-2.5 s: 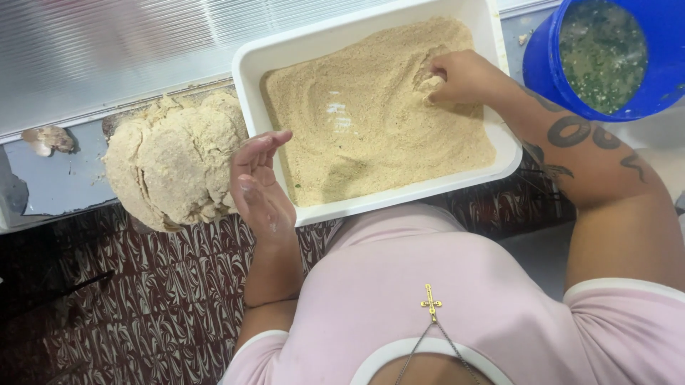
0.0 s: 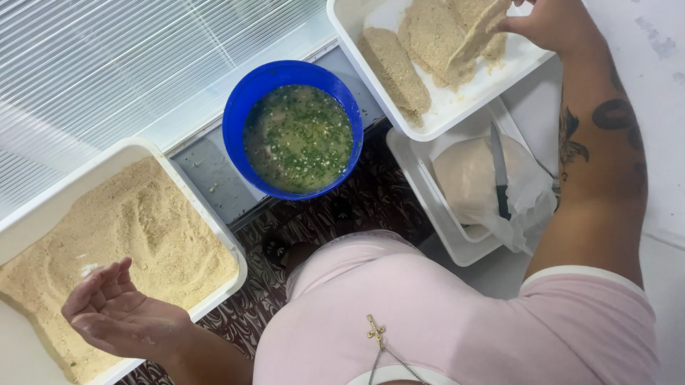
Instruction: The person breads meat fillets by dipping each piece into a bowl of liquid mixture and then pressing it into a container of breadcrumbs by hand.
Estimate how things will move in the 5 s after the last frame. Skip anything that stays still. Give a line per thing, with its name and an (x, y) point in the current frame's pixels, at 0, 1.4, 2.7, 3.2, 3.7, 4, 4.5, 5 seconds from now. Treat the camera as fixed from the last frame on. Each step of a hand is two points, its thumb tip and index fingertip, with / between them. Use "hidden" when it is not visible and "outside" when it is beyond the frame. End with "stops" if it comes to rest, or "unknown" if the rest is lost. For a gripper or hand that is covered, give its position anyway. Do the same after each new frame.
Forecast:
breaded meat fillet: (478, 34) hidden hidden hidden (424, 75) stops
thin meat fillet: hidden hidden outside (196, 161) (320, 83) (327, 124) (326, 127) (330, 155)
left hand: (80, 326)/(92, 285) outside outside outside outside outside outside outside

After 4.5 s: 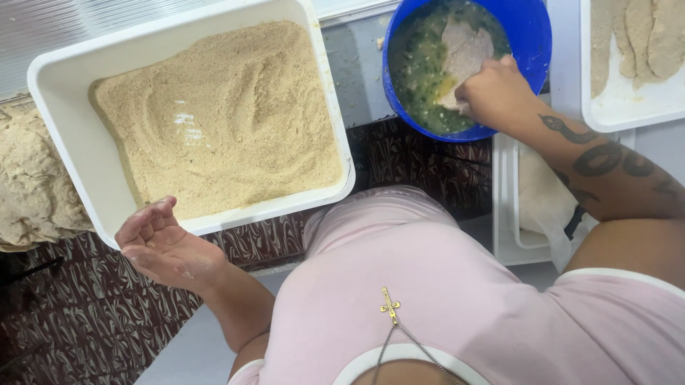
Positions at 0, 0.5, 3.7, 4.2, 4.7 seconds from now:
thin meat fillet: (463, 60) (460, 92) hidden hidden (412, 25)
left hand: (129, 255)/(144, 218) (119, 272)/(136, 232) (255, 123)/(232, 84) (304, 142)/(293, 101) (177, 88)/(167, 49)
right hand: (475, 104)/(475, 108) (483, 64)/(482, 65) unknown

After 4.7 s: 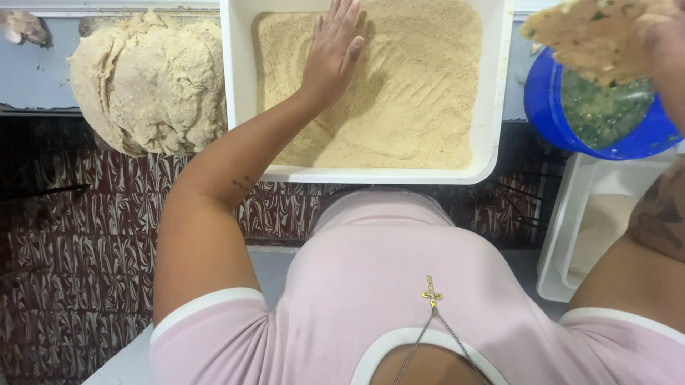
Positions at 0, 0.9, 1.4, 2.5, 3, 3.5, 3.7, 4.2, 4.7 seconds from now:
thin meat fillet: (594, 38) (413, 95) hidden hidden hidden hidden hidden hidden (423, 76)
left hand: (361, 38)/(357, 1) (369, 49)/(364, 23) (429, 99)/(422, 46) (450, 131)/(460, 92) (432, 108)/(442, 70) (406, 59)/(410, 6) (385, 87)/(390, 25) (375, 103)/(373, 41) (434, 208)/(519, 178)
right hand: (637, 22)/(645, 18) (519, 106)/(518, 96) (519, 103)/(517, 97) (503, 100)/(504, 95) (496, 105)/(502, 102) (484, 105)/(492, 97) (444, 103)/(453, 73) (439, 91)/(452, 56) (425, 82)/(436, 83)

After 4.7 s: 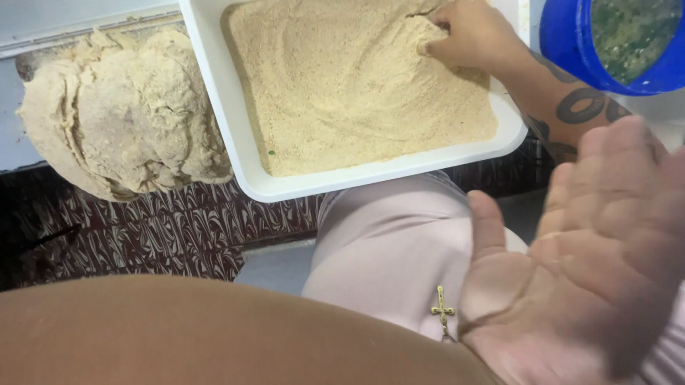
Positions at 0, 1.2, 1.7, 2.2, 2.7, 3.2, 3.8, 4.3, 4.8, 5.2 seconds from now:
thin meat fillet: (420, 43) outside outside (441, 65) (436, 101) outside outside (428, 79) (428, 79) hidden
left hand: (484, 202)/(578, 151) (424, 144)/(443, 117) (422, 84)/(428, 43) (413, 83)/(420, 41) (414, 88)/(419, 44) (447, 131)/(462, 92) (362, 42)/outside (351, 38)/(327, 5) (421, 70)/(401, 11) (454, 122)/(459, 69)
right hand: (424, 50)/(436, 49) outside outside (491, 50)/(501, 93) (485, 91)/(503, 115) outside outside (485, 104)/(498, 95) (508, 111)/(510, 92) (504, 97)/(509, 93)

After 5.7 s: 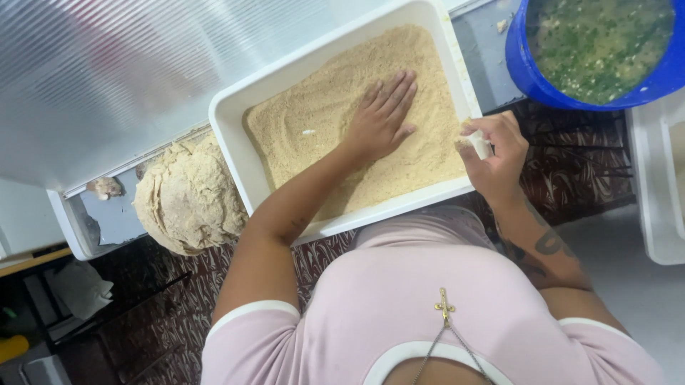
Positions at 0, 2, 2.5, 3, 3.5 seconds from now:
thin meat fillet: hidden hidden (408, 144) (398, 126) (394, 92)
left hand: (418, 131)/(416, 84) (350, 141)/(325, 94) (288, 181)/(272, 156) (295, 175)/(294, 157) (295, 176)/(296, 159)
right hand: (456, 140)/(461, 132) (418, 166)/(425, 122) (440, 130)/(429, 142) (404, 116)/(410, 118) (409, 75)/(408, 71)

